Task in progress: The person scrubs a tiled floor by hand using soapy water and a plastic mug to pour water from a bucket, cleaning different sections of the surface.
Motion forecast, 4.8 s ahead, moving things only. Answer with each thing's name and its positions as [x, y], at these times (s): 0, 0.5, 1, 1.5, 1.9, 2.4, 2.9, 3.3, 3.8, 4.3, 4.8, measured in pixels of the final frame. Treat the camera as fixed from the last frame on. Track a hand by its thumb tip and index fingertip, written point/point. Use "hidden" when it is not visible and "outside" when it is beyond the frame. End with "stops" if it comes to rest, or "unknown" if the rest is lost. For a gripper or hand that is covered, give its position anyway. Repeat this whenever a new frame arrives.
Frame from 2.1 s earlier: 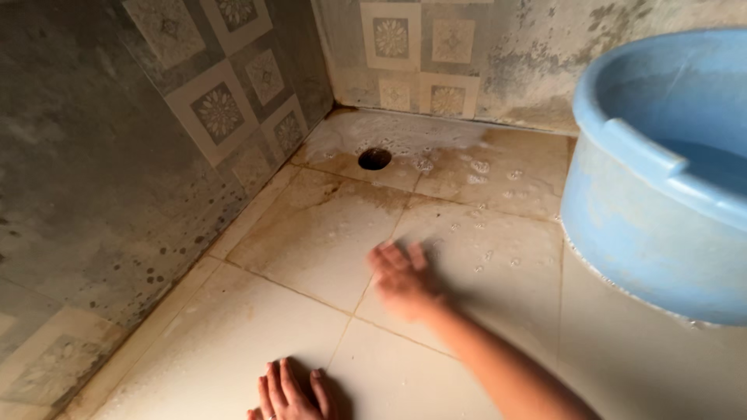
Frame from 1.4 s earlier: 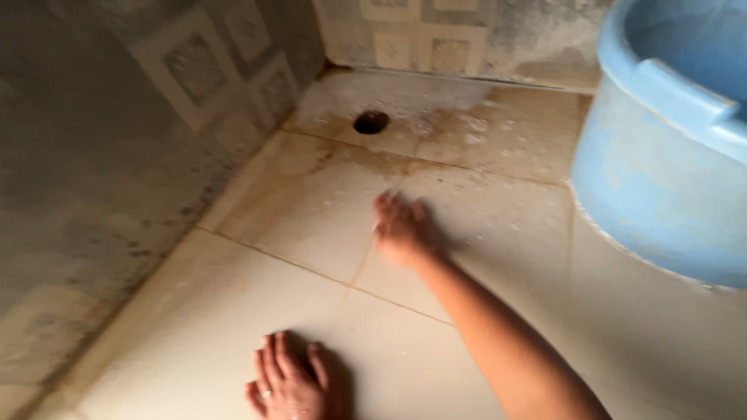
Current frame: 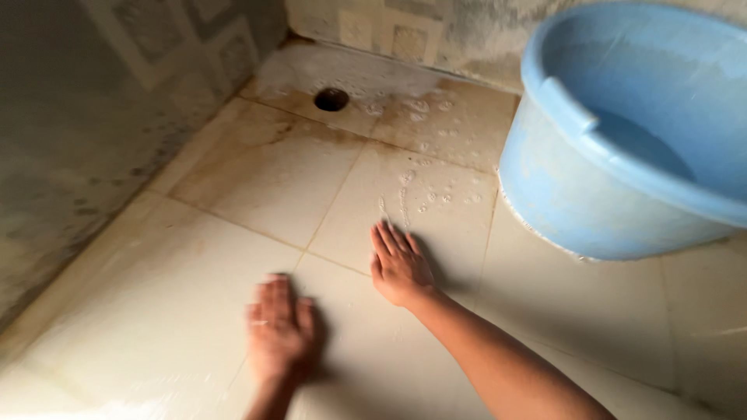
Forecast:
orange plastic mug with white rim: hidden outside outside outside outside outside outside outside outside outside [444, 49]
left hand: [307, 301]/[278, 276] [360, 259]/[363, 270] [512, 227]/[475, 228] outside outside outside outside outside outside outside [381, 130]/[368, 131]
right hand: [374, 258]/[375, 227] [395, 273]/[399, 278] [601, 226]/[595, 224] outside outside outside outside outside outside outside [632, 239]/[648, 223]

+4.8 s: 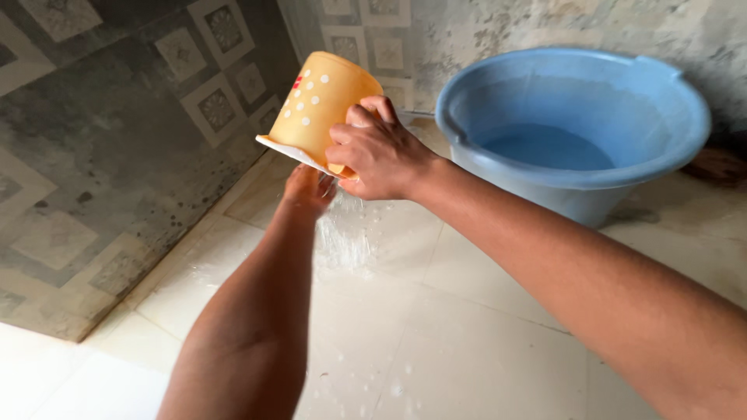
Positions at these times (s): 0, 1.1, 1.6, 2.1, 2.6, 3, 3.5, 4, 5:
orange plastic mug with white rim: [321, 114] [579, 78] [610, 145] [531, 170] [557, 112] [396, 59] outside outside hidden
left hand: [314, 155]/[315, 157] [438, 111]/[420, 111] [511, 156]/[507, 143] [513, 161]/[497, 144] [482, 127]/[441, 105] [301, 99]/[288, 135] outside/[29, 319] outside unknown
right hand: [347, 176]/[350, 170] [532, 122]/[548, 111] [558, 149]/[569, 147] [515, 170]/[521, 170] [589, 85]/[582, 104] [432, 4]/[425, 41] outside outside unknown

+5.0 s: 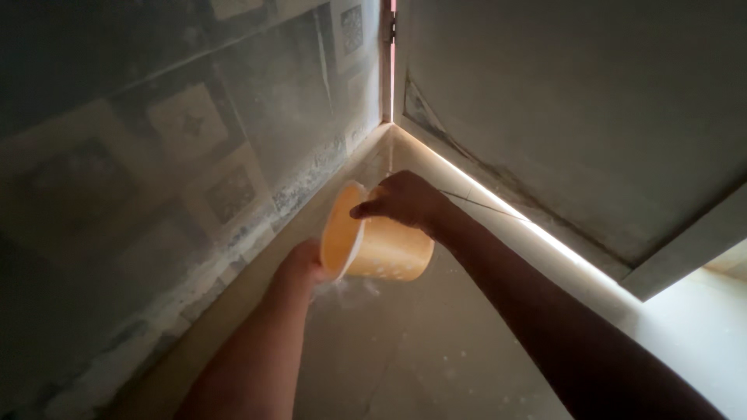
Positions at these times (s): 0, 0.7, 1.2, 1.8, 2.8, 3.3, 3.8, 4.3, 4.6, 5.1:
orange plastic mug with white rim: [376, 237] [431, 201] [470, 196] [453, 177] stops
left hand: [348, 235]/[349, 240] [297, 261]/[265, 247] [299, 230]/[273, 218] [402, 250]/[390, 228] [433, 251]/[420, 237] [429, 250]/[419, 238] [425, 248]/[415, 235] [422, 248]/[414, 235] [424, 247]/[415, 234] [418, 242]/[411, 232]
right hand: [355, 217]/[377, 217] [447, 187]/[453, 196] [492, 194]/[484, 207] [434, 288]/[443, 272] [524, 283]/[545, 260] [507, 275]/[510, 264] [506, 290]/[514, 264] [544, 270]/[554, 253] [592, 300]/[608, 285] [462, 271]/[473, 251]

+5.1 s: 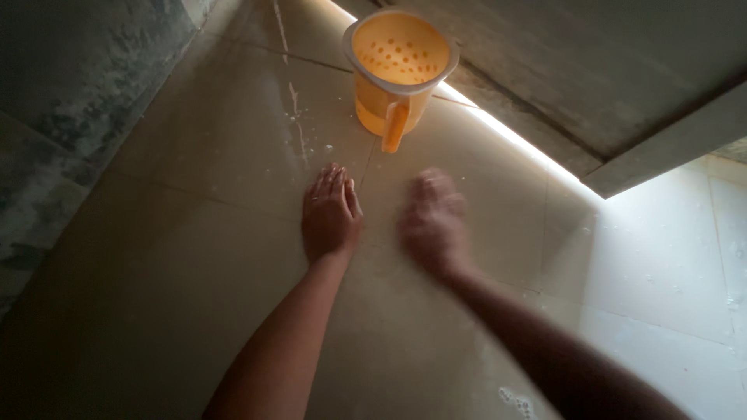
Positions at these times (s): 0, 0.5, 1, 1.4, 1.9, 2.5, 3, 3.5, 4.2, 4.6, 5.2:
left hand: [349, 184]/[340, 169] [348, 183]/[335, 164] [376, 181]/[359, 157] [389, 181]/[362, 153] [605, 337]/[622, 303] [537, 270]/[528, 239] outside/[740, 388] [541, 312]/[542, 260] [454, 415]/[434, 374] [453, 417]/[431, 378] [460, 405]/[437, 365]
right hand: [416, 213]/[429, 184] [583, 242]/[607, 220] [487, 219]/[509, 190] [494, 235]/[508, 205] [654, 387]/[679, 359] outside outside outside [521, 412]/[534, 376] outside/[548, 389] outside/[559, 418]

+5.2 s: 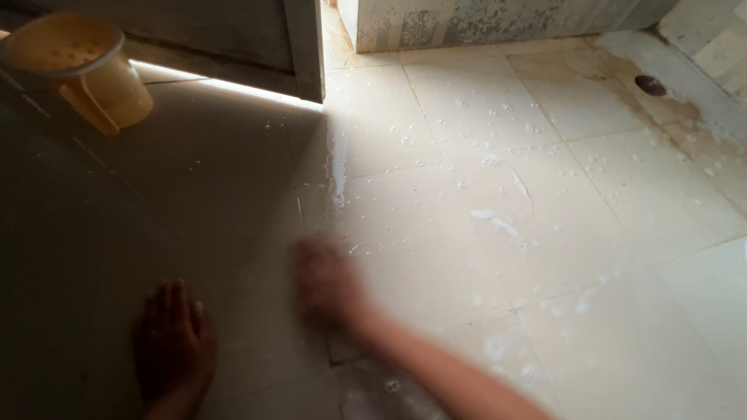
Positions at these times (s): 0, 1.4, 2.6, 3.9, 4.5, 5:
left hand: [198, 302]/[174, 286] [183, 303]/[162, 286] [175, 312]/[157, 293] [203, 278]/[168, 262] [295, 219]/[273, 195] [275, 291]/[271, 267]
right hand: [308, 289]/[302, 268] [469, 184]/[484, 165] [285, 224]/[280, 203] [304, 261]/[304, 231] [286, 308]/[288, 275] [279, 321]/[281, 282]

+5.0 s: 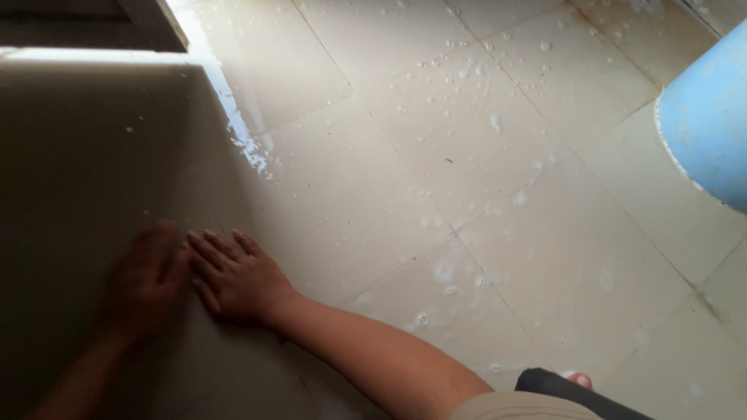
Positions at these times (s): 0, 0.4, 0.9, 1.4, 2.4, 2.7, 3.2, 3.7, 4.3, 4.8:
left hand: [186, 255]/[175, 229] [162, 287]/[130, 268] [171, 285]/[129, 266] [176, 278]/[128, 253] [177, 276]/[129, 244] [175, 277]/[128, 243] [169, 279]/[122, 247] [167, 280]/[121, 247] [178, 273]/[133, 247] [178, 268]/[134, 240]
right hand: [198, 285]/[189, 244] [283, 196]/[274, 165] [229, 282]/[213, 248] [254, 202]/[264, 166] [236, 319]/[211, 273] [240, 336]/[208, 280] [233, 342]/[202, 283] [229, 335]/[200, 283] [321, 170]/[345, 136] [237, 336]/[217, 294]

